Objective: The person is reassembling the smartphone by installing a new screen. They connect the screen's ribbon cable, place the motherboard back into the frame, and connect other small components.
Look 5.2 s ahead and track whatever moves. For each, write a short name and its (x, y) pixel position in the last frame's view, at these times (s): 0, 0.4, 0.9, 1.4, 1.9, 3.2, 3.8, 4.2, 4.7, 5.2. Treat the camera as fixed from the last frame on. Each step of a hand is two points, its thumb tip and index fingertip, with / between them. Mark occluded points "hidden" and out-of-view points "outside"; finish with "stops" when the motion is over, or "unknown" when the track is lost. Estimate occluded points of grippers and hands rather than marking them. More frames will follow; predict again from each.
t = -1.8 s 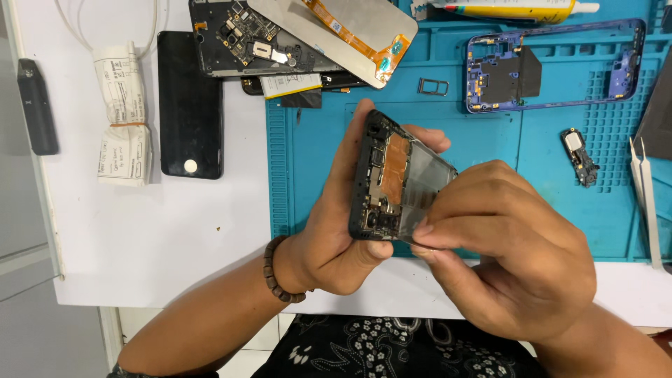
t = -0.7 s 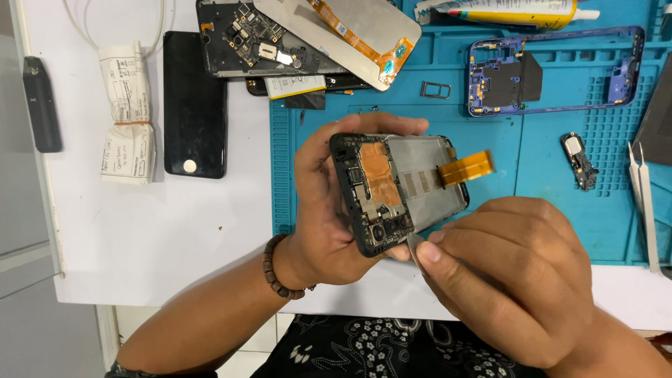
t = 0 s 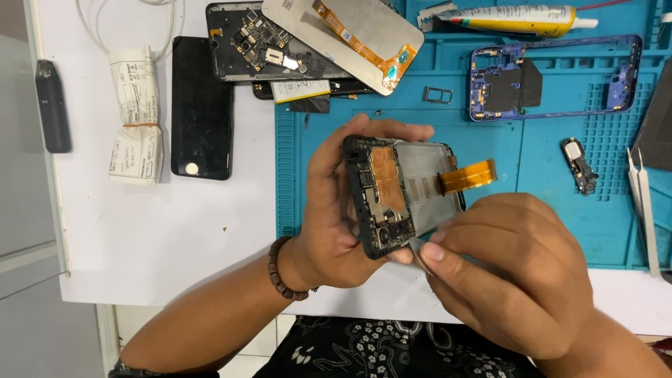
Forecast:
phone chassis with orange ribbon cable: (410, 193) (410, 193) (384, 220) (389, 235) (400, 243) (405, 241) (410, 251) (413, 253) (412, 249) (417, 258)
thin metal prying pick: (416, 250) (419, 250) (495, 172) (461, 166) (436, 160) (434, 161) (519, 166) (464, 198) (450, 195) (469, 204)
motherboard with copper foil: (385, 192) (392, 189) (388, 180) (406, 199) (419, 208) (433, 204) (446, 215) (448, 218) (443, 213) (454, 230)
left hand: (405, 261)/(363, 127) (393, 262)/(378, 121) (331, 206)/(430, 188) (345, 212)/(441, 217) (360, 220)/(444, 215) (383, 209)/(445, 217) (401, 218)/(462, 198) (410, 225)/(459, 196) (410, 217)/(454, 192) (422, 229)/(467, 212)
right hand: (416, 264)/(433, 254) (434, 266)/(441, 257) (506, 177)/(526, 165) (464, 187)/(432, 169) (457, 166)/(453, 141) (451, 190)/(445, 163) (514, 178)/(532, 171) (473, 202)/(476, 198) (469, 194)/(458, 193) (481, 204)/(468, 202)

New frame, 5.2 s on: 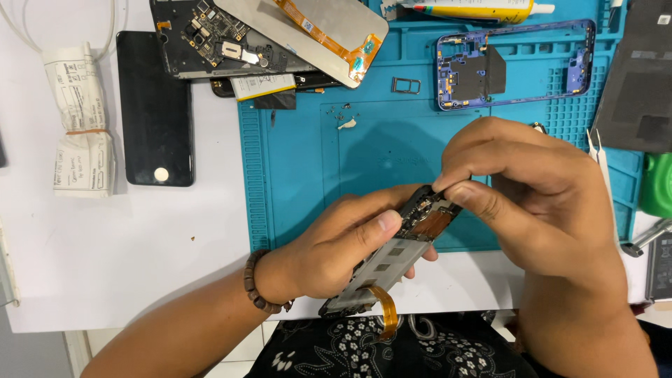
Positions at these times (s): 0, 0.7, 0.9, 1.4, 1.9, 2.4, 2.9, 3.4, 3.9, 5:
phone chassis with orange ribbon cable: (393, 252) (390, 250) (389, 251) (382, 245) (380, 206) (372, 198) (373, 198) (372, 196) (377, 200) (360, 193)
thin metal prying pick: (441, 192) (443, 187) (431, 194) (419, 173) (465, 161) (447, 173) (437, 176) (431, 181) (449, 162) hidden
motherboard with copper foil: (428, 219) (428, 218) (426, 216) (419, 206) (394, 170) (380, 162) (382, 165) (379, 158) (386, 166) (359, 162)
left hand: (395, 222)/(440, 200) (390, 210)/(438, 201) (389, 207)/(439, 197) (381, 186)/(429, 227) (339, 169)/(426, 186) (321, 168)/(406, 177) (326, 181)/(392, 167) (321, 170)/(397, 169) (328, 181)/(401, 170) (339, 181)/(356, 122)
right hand: (453, 191)/(440, 190) (448, 191)/(443, 189) (444, 189)/(432, 191) (432, 182)/(419, 184) (469, 173)/(472, 163) (443, 184)/(445, 177) (432, 186)/(439, 177) (434, 195)/(430, 180) (448, 175)/(456, 169) (437, 161)/(416, 140)

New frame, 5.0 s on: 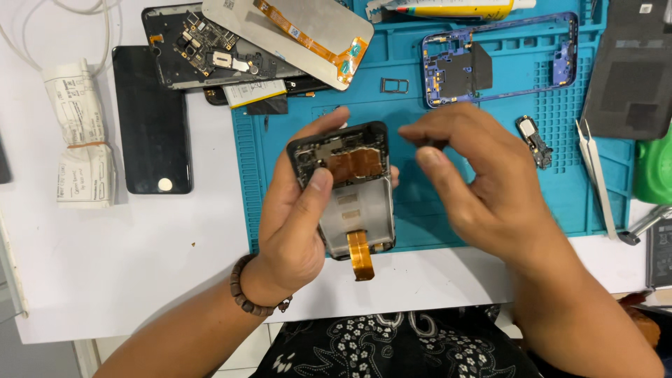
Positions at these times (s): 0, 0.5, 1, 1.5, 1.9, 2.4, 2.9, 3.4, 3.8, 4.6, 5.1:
phone chassis with orange ribbon cable: (349, 192) (403, 185) (436, 107) (465, 106) (466, 107) (445, 120) (448, 121) (449, 121) (446, 108) (335, 162) (335, 203)
motherboard with copper foil: (346, 162) (351, 169) (363, 172) (400, 184) (399, 183) (373, 183) (372, 186) (371, 186) (381, 166) (288, 144) (336, 177)
left hand: (326, 181)/(343, 124) (346, 172)/(346, 118) (343, 172)/(336, 148) (353, 181)/(359, 171) (349, 180)/(358, 172) (337, 176)/(343, 164) (335, 175)/(342, 165) (335, 174)/(341, 163) (350, 174)/(347, 135) (291, 159)/(268, 124) (339, 185)/(334, 163)
right hand: (424, 158)/(403, 138) (450, 164)/(436, 153) (428, 190)/(422, 126) (455, 163)/(457, 147) (453, 167)/(473, 147) (417, 188)/(436, 165) (412, 193)/(441, 169) (411, 194)/(438, 169) (433, 162)/(440, 114) (432, 158)/(430, 141) (426, 161)/(438, 144)

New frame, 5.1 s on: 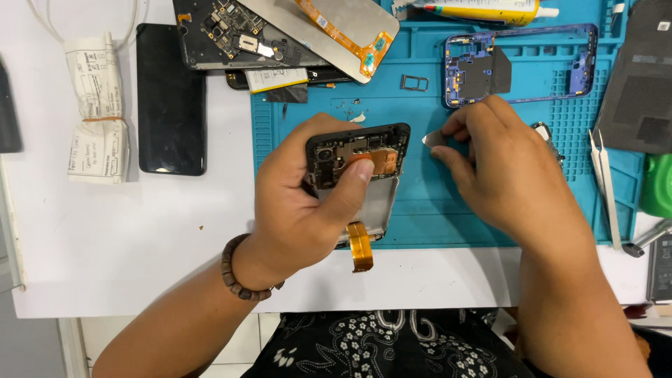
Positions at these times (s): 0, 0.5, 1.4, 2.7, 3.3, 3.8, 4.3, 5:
phone chassis with orange ribbon cable: (359, 189) (368, 186) (381, 230) (368, 218) (365, 225) (375, 227) stops
thin metal prying pick: (434, 139) (438, 143) (440, 214) hidden (431, 213) (437, 205) (431, 197) (430, 199)
motherboard with copper foil: (362, 163) (372, 177) hidden hidden (364, 227) (374, 215) (385, 207) (383, 202)
left hand: (366, 170)/(360, 150) (377, 187)/(381, 142) (396, 230)/(407, 194) (379, 225)/(385, 187) (380, 229)/(390, 183) (385, 224)/(398, 184) (388, 205)/(411, 181) (347, 159)/(402, 165)
right hand: (441, 159)/(454, 143) (440, 159)/(453, 149) (431, 217)/(449, 217) outside/(625, 177) (430, 216)/(437, 213) (434, 211)/(437, 206) (437, 209)/(432, 204) (430, 210)/(430, 204)

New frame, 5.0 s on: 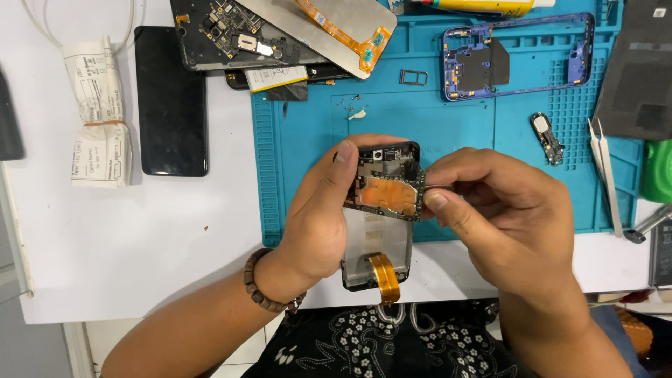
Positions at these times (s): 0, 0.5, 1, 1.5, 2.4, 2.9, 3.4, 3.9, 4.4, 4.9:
phone chassis with orange ribbon cable: (379, 218) (374, 218) (335, 177) (344, 173) (358, 180) (371, 200) (357, 205) (344, 194) (333, 184) (363, 169)
thin metal prying pick: (433, 188) hidden hidden hidden hidden hidden hidden hidden (480, 139) (480, 139)
motherboard with copper foil: (386, 193) (417, 183) (443, 138) (417, 156) (460, 173) (475, 170) (436, 154) (430, 159) (447, 169) (447, 169)
left hand: (349, 151)/(403, 155) (326, 147)/(395, 153) (280, 102)/(355, 110) (297, 96)/(364, 111) (322, 113)/(367, 124) (331, 125)/(386, 132) (311, 119)/(378, 135) (271, 112)/(365, 129) (231, 134)/(328, 109) (366, 164)/(357, 123)
right hand: (433, 199)/(432, 193) (463, 193)/(467, 181) (480, 160)/(477, 161) (447, 183)/(444, 181) (444, 217)/(469, 165) (465, 192)/(473, 178) (472, 149)/(459, 161) (465, 150)/(465, 140) (402, 259)/(402, 210) (402, 248)/(407, 214)

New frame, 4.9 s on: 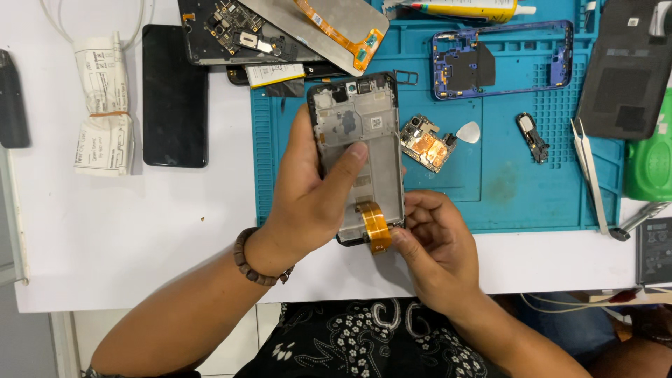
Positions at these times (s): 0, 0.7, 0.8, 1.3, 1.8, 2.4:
phone chassis with orange ribbon cable: (358, 160) (384, 178) (388, 181) (389, 181) (393, 188) (416, 157)
left hand: (360, 150)/(352, 113) (383, 177)/(372, 128) (389, 181)/(378, 129) (389, 182)/(386, 129) (394, 188)/(396, 125) (384, 163)/(399, 142)
right hand: (395, 239)/(401, 207) (433, 209)/(451, 165) (427, 203)/(439, 165) (429, 204)/(452, 166) (422, 151)/(424, 131) (465, 125)/(473, 104)

